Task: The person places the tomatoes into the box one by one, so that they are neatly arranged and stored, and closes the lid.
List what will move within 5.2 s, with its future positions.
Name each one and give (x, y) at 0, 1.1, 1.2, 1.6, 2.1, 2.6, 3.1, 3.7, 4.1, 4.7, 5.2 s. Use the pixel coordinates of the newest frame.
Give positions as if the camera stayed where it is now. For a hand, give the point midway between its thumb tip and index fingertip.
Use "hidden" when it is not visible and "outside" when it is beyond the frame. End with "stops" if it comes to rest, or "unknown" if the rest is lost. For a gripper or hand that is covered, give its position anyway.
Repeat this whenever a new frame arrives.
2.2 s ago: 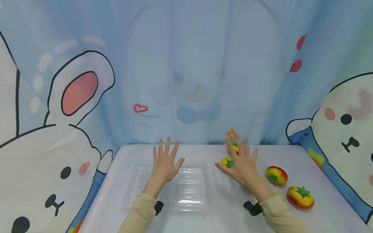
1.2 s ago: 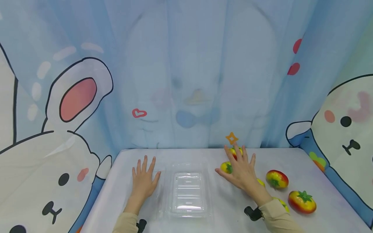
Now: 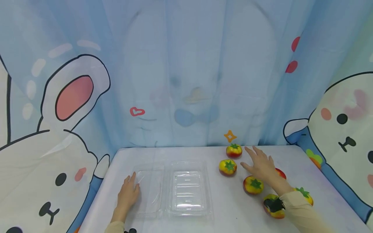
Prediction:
red-yellow tomato with green stem: (279, 175) (279, 175) (279, 175) (277, 174) (275, 173) (257, 160) (231, 153) (200, 158) (189, 166) (185, 170) (182, 173)
right hand: (252, 155) (276, 165) (278, 166) unknown

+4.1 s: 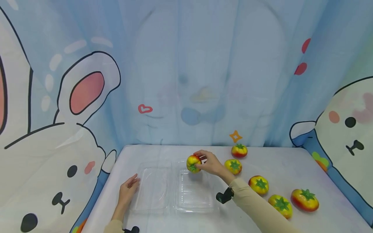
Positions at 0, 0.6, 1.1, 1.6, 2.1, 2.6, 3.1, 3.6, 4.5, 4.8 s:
red-yellow tomato with green stem: (195, 164) (190, 168) (187, 171) stops
right hand: (205, 158) (200, 163) (197, 165) (196, 165) (196, 167) (196, 167) (196, 165) (207, 157) (242, 159) (246, 159)

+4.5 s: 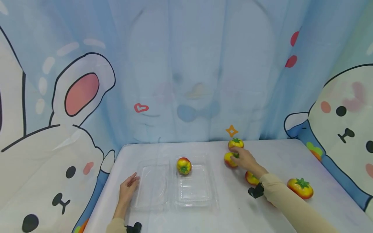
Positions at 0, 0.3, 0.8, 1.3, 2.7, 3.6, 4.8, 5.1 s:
red-yellow tomato with green stem: (232, 160) (232, 160) (232, 159) (230, 159) (202, 156) (188, 171) (199, 167) (201, 166)
right hand: (239, 152) (242, 152) (242, 154) (240, 154) (212, 154) (197, 168) (208, 165) (209, 164)

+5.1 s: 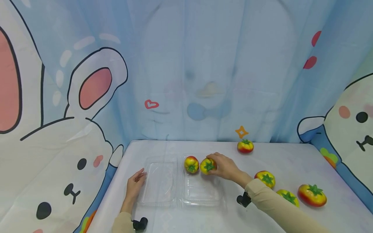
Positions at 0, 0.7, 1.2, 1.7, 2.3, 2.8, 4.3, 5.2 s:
right hand: (217, 164) (216, 161) (215, 160) (216, 161) (216, 162) (216, 161) (201, 163) (201, 162)

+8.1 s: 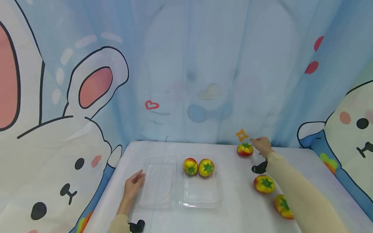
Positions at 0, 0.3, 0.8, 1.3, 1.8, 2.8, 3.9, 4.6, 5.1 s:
red-yellow tomato with green stem: (245, 150) (245, 150) (244, 152) (243, 151) (233, 148) (201, 165) (192, 181) stops
right hand: (262, 140) (262, 143) (259, 145) (254, 145) (243, 142) (209, 160) (199, 177) stops

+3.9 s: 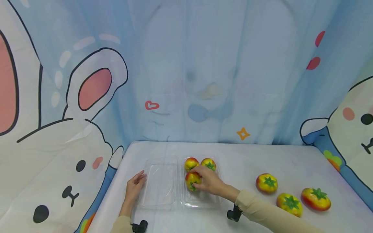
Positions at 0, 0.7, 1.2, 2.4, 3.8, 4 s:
right hand: (201, 177) (200, 176) (200, 176) (227, 162) (273, 174) (274, 175)

